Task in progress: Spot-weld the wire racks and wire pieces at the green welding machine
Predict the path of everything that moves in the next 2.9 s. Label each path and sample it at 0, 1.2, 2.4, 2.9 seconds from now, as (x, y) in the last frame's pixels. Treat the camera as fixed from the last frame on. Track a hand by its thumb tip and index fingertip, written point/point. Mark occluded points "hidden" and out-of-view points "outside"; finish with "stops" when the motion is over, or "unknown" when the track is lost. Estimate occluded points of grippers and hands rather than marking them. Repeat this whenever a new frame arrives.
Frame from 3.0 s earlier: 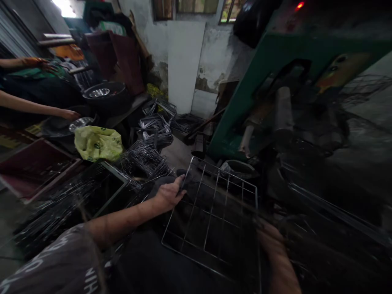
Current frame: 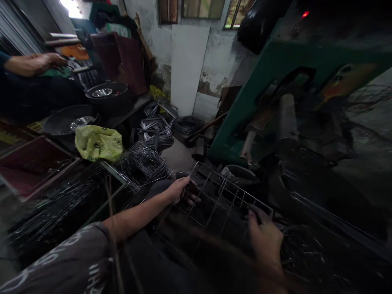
wire grid rack: (211, 216) (220, 212) (228, 207) (230, 205)
small rectangular wire loop: (234, 194) hidden hidden (241, 170)
left hand: (191, 176)/(195, 185) (189, 174)/(193, 180) (198, 164)/(201, 170) (198, 164)/(202, 169)

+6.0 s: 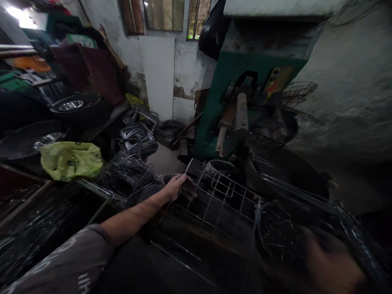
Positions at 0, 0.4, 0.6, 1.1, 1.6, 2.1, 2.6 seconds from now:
wire grid rack: (209, 216) (203, 208) (203, 208) (204, 208) (204, 208) (212, 192) (216, 189)
small rectangular wire loop: (223, 185) (214, 176) (213, 177) (212, 176) (211, 175) (217, 161) (219, 159)
left hand: (187, 175)/(190, 180) (184, 174)/(188, 180) (184, 174)/(189, 180) (185, 175)/(189, 180) (186, 175)/(189, 179) (193, 162)/(195, 166) (195, 158)/(198, 163)
right hand: (287, 212)/(285, 210) (224, 182)/(222, 180) (227, 182)/(226, 179) (225, 181)/(223, 179) (227, 181)/(223, 176) (234, 168)/(229, 163) (235, 164)/(231, 161)

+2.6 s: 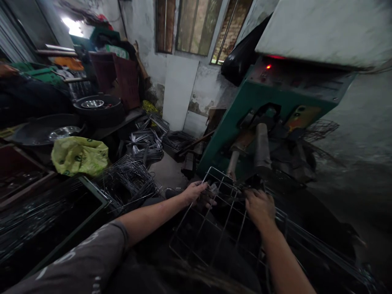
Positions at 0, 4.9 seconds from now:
wire grid rack: (225, 222) (215, 252)
small rectangular wire loop: (232, 188) (225, 206)
left hand: (208, 183)/(209, 188) (191, 202)/(195, 207)

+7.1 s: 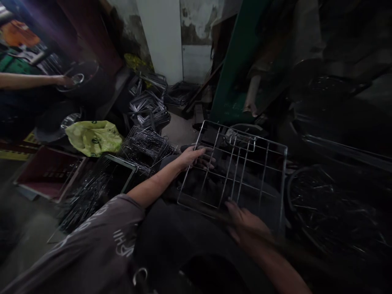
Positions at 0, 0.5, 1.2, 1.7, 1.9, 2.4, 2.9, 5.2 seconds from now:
wire grid rack: (234, 173) (239, 172) (239, 167) (240, 162) (242, 158) (244, 157) (244, 155) (235, 89)
small rectangular wire loop: (241, 141) (246, 135) (248, 128) (249, 120) (252, 117) (254, 116) (256, 112) (238, 57)
long narrow wire piece: (238, 176) (242, 173) (243, 166) (245, 161) (246, 157) (247, 156) (249, 154) (240, 87)
left hand: (206, 149)/(212, 150) (206, 149)/(212, 148) (208, 140)/(214, 140) (209, 135)/(215, 136) (212, 130)/(218, 131) (213, 129)/(219, 130) (215, 127)/(221, 127) (208, 85)/(209, 84)
right hand: (233, 224)/(224, 205) (236, 221)/(227, 206) (238, 210)/(228, 196) (240, 205)/(231, 192) (243, 199)/(234, 186) (242, 199)/(233, 187) (243, 196)/(234, 183) (266, 112)/(264, 105)

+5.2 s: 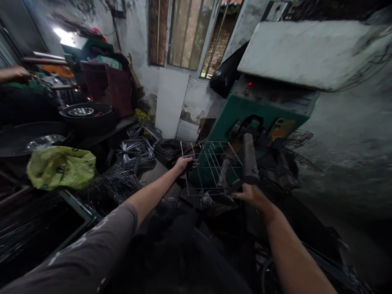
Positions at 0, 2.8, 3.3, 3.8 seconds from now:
wire grid rack: (211, 167) (209, 215) (216, 218) (210, 209)
left hand: (193, 158)/(194, 156) (178, 213)/(170, 215) (184, 216)/(176, 215) (182, 209)/(174, 210)

